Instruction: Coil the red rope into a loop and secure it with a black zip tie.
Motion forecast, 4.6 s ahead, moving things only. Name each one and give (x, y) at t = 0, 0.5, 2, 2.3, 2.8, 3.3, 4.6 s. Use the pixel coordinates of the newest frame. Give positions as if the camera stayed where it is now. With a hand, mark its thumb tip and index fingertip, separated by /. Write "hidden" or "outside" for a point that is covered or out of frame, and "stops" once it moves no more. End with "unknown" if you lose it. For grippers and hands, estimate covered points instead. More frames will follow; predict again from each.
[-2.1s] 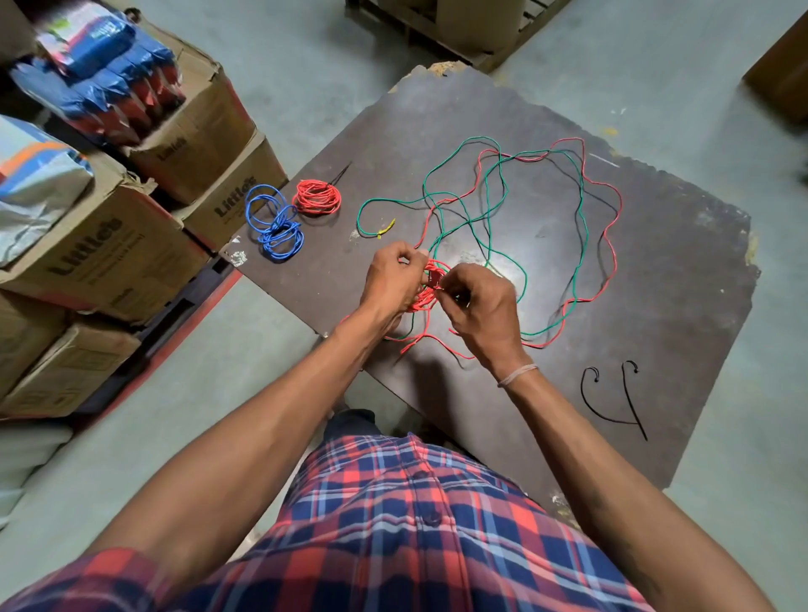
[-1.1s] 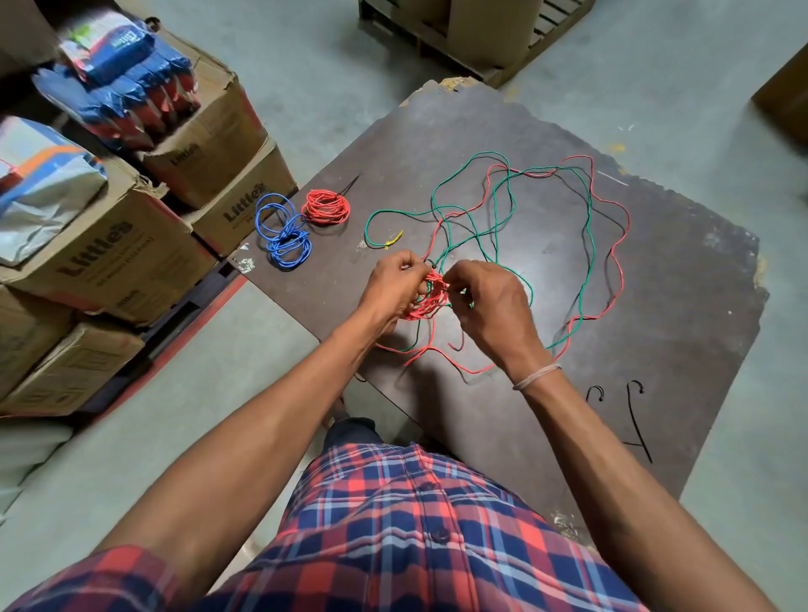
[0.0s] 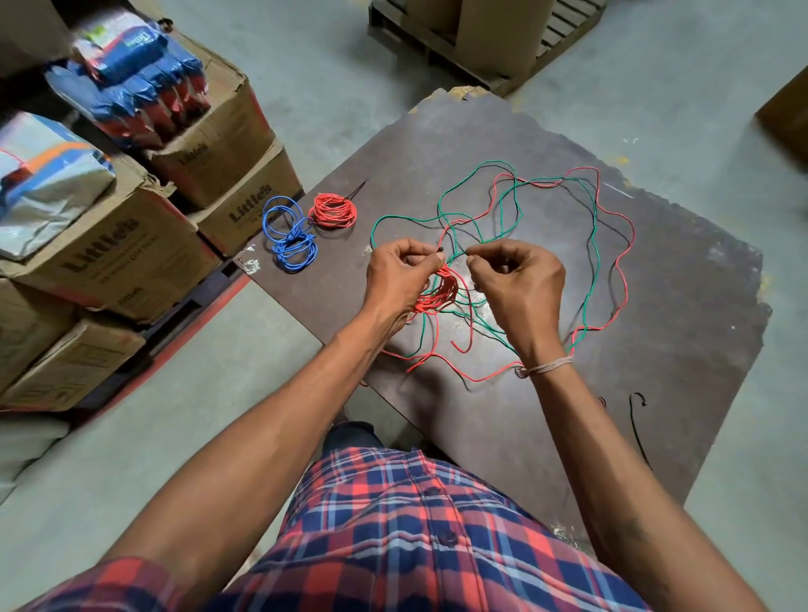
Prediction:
red rope coil: (438, 290) (437, 291) (444, 289) (441, 290) (429, 293) (423, 296) (359, 242)
black zip tie: (454, 257) (450, 261) (456, 256) (456, 260) (449, 265) (443, 258) (390, 206)
left hand: (442, 255)/(436, 256) (440, 260)/(439, 257) (448, 257)/(447, 257) (447, 259)/(447, 260) (436, 265)/(437, 265) (432, 270)/(434, 269) (351, 203)/(353, 213)
right hand: (474, 258)/(468, 256) (466, 264)/(462, 264) (462, 257)/(474, 264) (468, 262)/(467, 263) (459, 269)/(460, 273) (449, 247)/(450, 257) (395, 136)/(390, 130)

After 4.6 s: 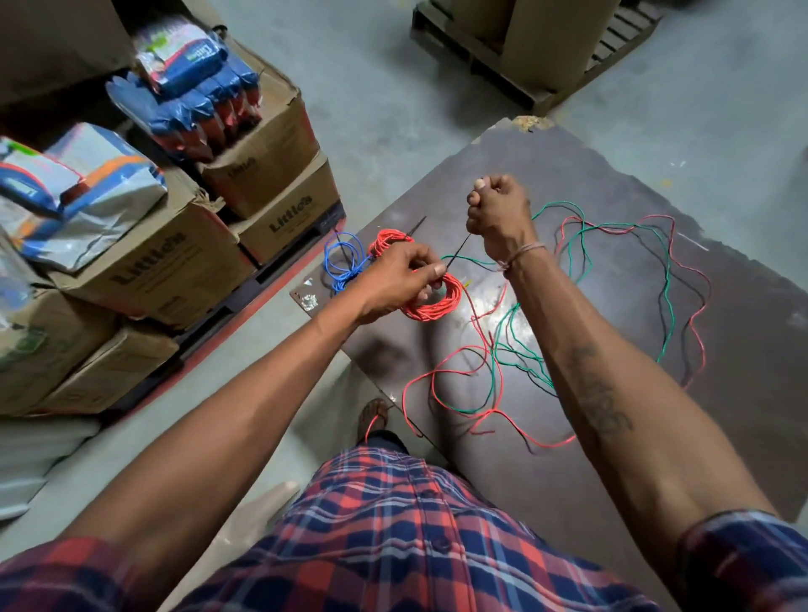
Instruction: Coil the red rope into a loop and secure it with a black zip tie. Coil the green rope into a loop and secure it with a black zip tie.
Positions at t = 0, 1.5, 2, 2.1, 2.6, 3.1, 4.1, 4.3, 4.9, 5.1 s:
red rope coil: (434, 298) (431, 213) stops
black zip tie: (457, 250) (450, 181) stops
green rope: (555, 284) (540, 284) (553, 293) (557, 296) (520, 273) (491, 313) (507, 276) (487, 282) (494, 289) (482, 297)
left hand: (437, 266)/(437, 275) (422, 238)/(425, 234) (434, 278)/(428, 297) (446, 282)/(444, 296) (475, 272)/(479, 281) (494, 253)/(504, 239) (507, 292)/(529, 286) (496, 281)/(514, 265) (477, 299)/(494, 292) (480, 298)/(503, 301)
right hand: (483, 191)/(482, 188) (462, 290)/(463, 283) (450, 307)/(454, 301) (456, 306)/(461, 301) (526, 288)/(526, 254) (496, 338)/(479, 315) (553, 257)/(542, 279) (491, 325)/(487, 347) (609, 266)/(579, 270) (584, 222)/(561, 234)

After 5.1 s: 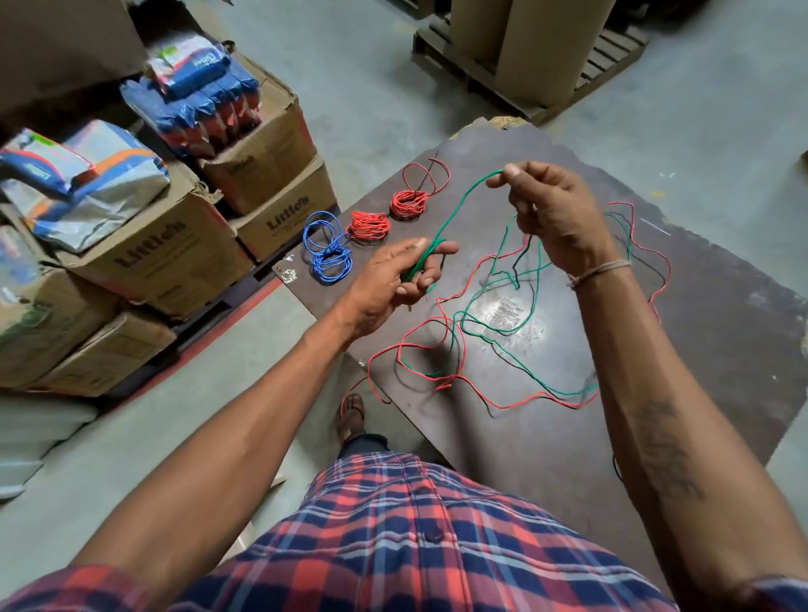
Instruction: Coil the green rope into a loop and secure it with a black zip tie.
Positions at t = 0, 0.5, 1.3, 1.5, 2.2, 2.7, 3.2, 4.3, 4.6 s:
green rope: (431, 249) (391, 215) (404, 213) (407, 213) (378, 167) (405, 189) (386, 181) (391, 182) (367, 178)
left hand: (423, 243)/(447, 251) (388, 198)/(407, 193) (395, 209)/(421, 217) (396, 200)/(425, 208) (389, 183)/(394, 200) (400, 192)/(418, 203) (381, 166)/(404, 166) (373, 167)/(407, 171) (363, 160)/(388, 171)
right hand: (509, 170)/(492, 184) (410, 280)/(412, 294) (454, 144)/(454, 141) (443, 169)/(447, 172) (402, 250)/(418, 258) (458, 154)/(444, 165) (389, 230)/(385, 258) (404, 213)/(395, 237) (374, 271)/(374, 278)

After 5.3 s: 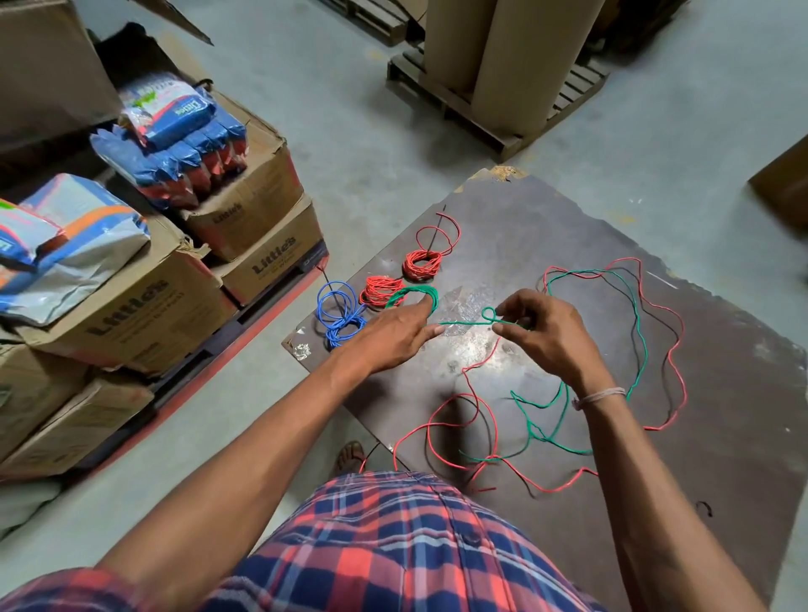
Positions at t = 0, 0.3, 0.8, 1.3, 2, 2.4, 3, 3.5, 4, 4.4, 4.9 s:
green rope: (419, 297) (422, 307) (457, 317) (434, 281) (466, 302) (455, 269) (451, 307) (438, 273) (440, 283) (454, 320) (471, 292)
left hand: (443, 327)/(426, 315) (440, 325)/(424, 331) (452, 318)/(472, 343) (442, 277)/(447, 294) (454, 281)/(487, 294) (448, 254)/(475, 256) (454, 310)/(450, 336) (432, 264)/(456, 268) (454, 298)/(449, 315) (451, 313)/(460, 332) (464, 277)/(492, 284)
right hand: (494, 328)/(500, 315) (502, 292)/(507, 299) (506, 281)/(502, 288) (453, 362)/(450, 368) (495, 297)/(491, 317) (455, 337)/(451, 362) (519, 289)/(513, 307) (457, 333)/(447, 350) (486, 329)/(503, 338) (545, 247)/(541, 257) (477, 308)/(474, 327)

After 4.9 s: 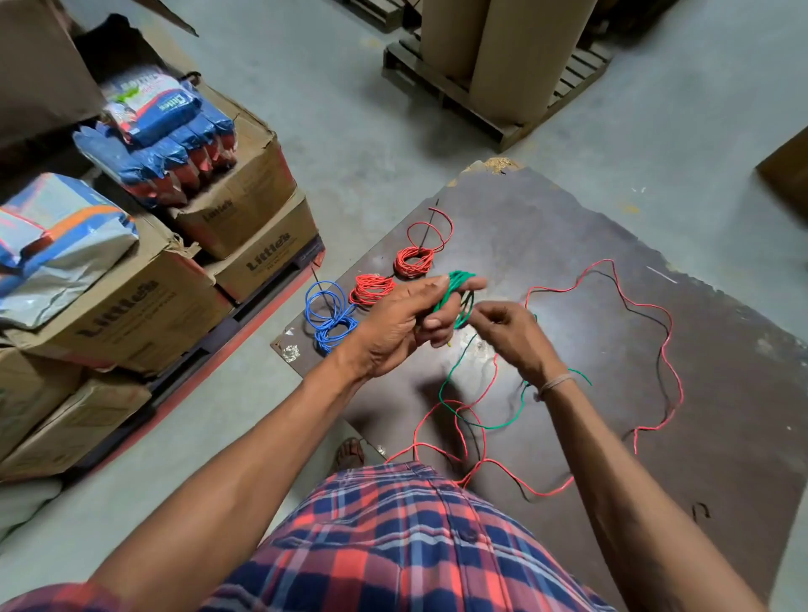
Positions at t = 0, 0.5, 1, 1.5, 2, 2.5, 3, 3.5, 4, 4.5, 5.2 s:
green rope: (457, 294) (427, 255) (450, 277) (458, 288) (429, 249) (436, 285) (426, 284) (394, 225) (437, 258) (446, 276) (416, 275)
left hand: (447, 280)/(477, 286) (445, 274)/(449, 280) (465, 285)/(448, 310) (444, 262)/(484, 282) (415, 226)/(444, 228) (467, 333)/(436, 310) (435, 291)/(420, 308) (375, 204)/(405, 206) (439, 256)/(451, 264) (434, 251)/(466, 265) (408, 237)/(442, 291)
right hand: (464, 310)/(461, 330) (461, 349)/(464, 358) (529, 283)/(517, 295) (493, 272)/(489, 296) (445, 354)/(439, 352) (482, 328)/(488, 332) (524, 317)/(525, 328) (538, 348)/(539, 351) (521, 293)/(504, 304) (509, 267)/(507, 269) (470, 295)/(468, 310)

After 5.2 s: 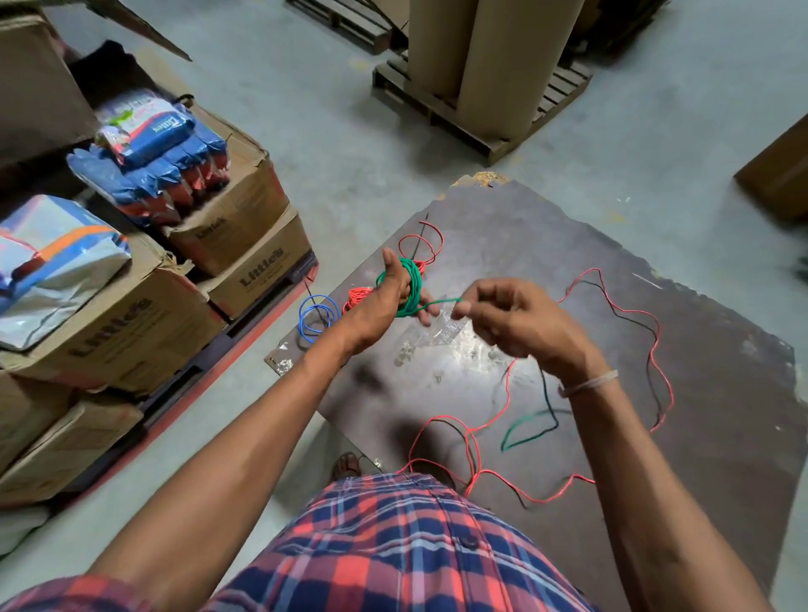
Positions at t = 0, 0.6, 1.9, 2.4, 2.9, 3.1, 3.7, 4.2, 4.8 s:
green rope: (407, 286) (414, 265) (411, 294) (408, 293) (432, 318) (438, 321) (491, 342) (573, 394) (579, 468)
left hand: (398, 249)/(433, 302) (344, 225)/(445, 250) (394, 273)/(432, 284) (414, 289)/(426, 317) (429, 294)/(451, 333) (423, 288)/(441, 317) (478, 310)/(484, 339) (560, 358)/(549, 371) (575, 436)/(570, 438)
right hand: (460, 304)/(459, 319) (431, 321)/(423, 334) (465, 311)/(472, 320) (431, 372)/(423, 371) (469, 297)/(469, 297) (466, 307)/(459, 304) (518, 348)/(523, 322) (592, 404)/(602, 380) (658, 540)/(659, 539)

